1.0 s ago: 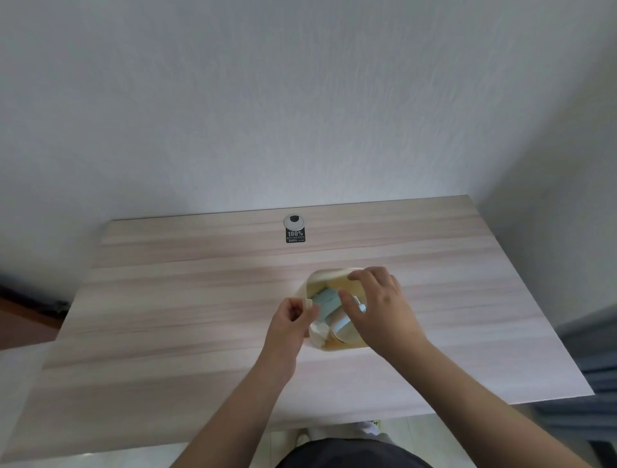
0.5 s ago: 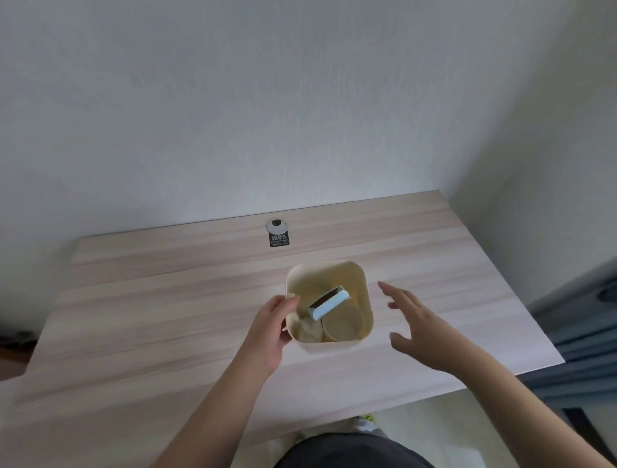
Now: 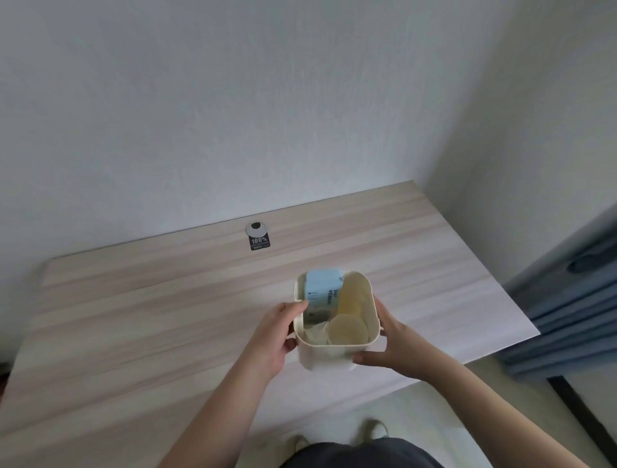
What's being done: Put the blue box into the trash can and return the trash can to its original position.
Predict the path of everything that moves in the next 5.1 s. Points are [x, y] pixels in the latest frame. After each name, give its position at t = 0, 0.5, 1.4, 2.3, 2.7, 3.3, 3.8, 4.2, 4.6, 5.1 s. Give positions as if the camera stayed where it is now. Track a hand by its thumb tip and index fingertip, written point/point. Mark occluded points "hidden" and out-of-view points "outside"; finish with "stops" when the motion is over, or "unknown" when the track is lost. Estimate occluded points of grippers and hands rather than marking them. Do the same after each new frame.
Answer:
small cream plastic trash can: [335, 318] [395, 309] [327, 395] outside outside outside outside outside outside outside
light blue box: [322, 292] [382, 296] [303, 378] outside outside outside outside outside outside outside
left hand: [308, 306]/[310, 310] [362, 302]/[355, 309] [350, 458]/[284, 426] outside unknown
right hand: [350, 357]/[359, 286] [407, 353]/[415, 284] [394, 347]/[344, 323] outside outside outside outside outside outside outside

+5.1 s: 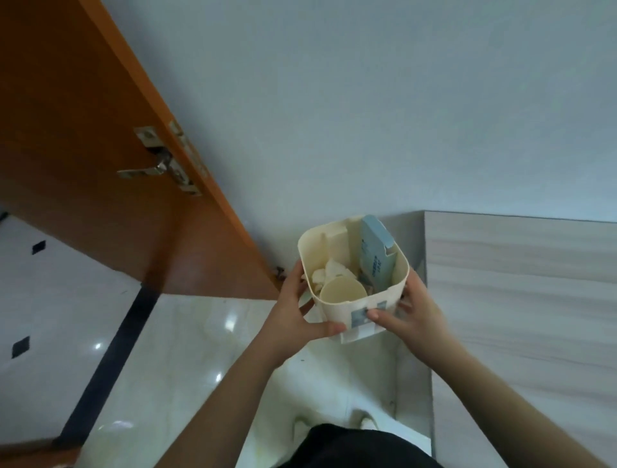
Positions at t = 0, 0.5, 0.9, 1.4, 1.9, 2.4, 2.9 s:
small cream plastic trash can: [353, 276] [367, 224] [409, 222] [474, 223] [498, 221] [500, 211] [498, 214]
light blue box: [377, 253] [392, 212] [439, 215] [504, 222] [522, 220] [523, 208] [522, 209]
left hand: [344, 330]/[312, 261] [346, 255]/[333, 199] [385, 251]/[382, 196] [454, 253]/[458, 208] [467, 248]/[469, 205] [468, 232]/[469, 200] [458, 196]/[464, 204]
right hand: [366, 313]/[383, 259] [365, 252]/[394, 221] [406, 248]/[438, 223] [469, 244]/[503, 231] [492, 244]/[526, 225] [502, 243]/[528, 210] [521, 245]/[529, 235]

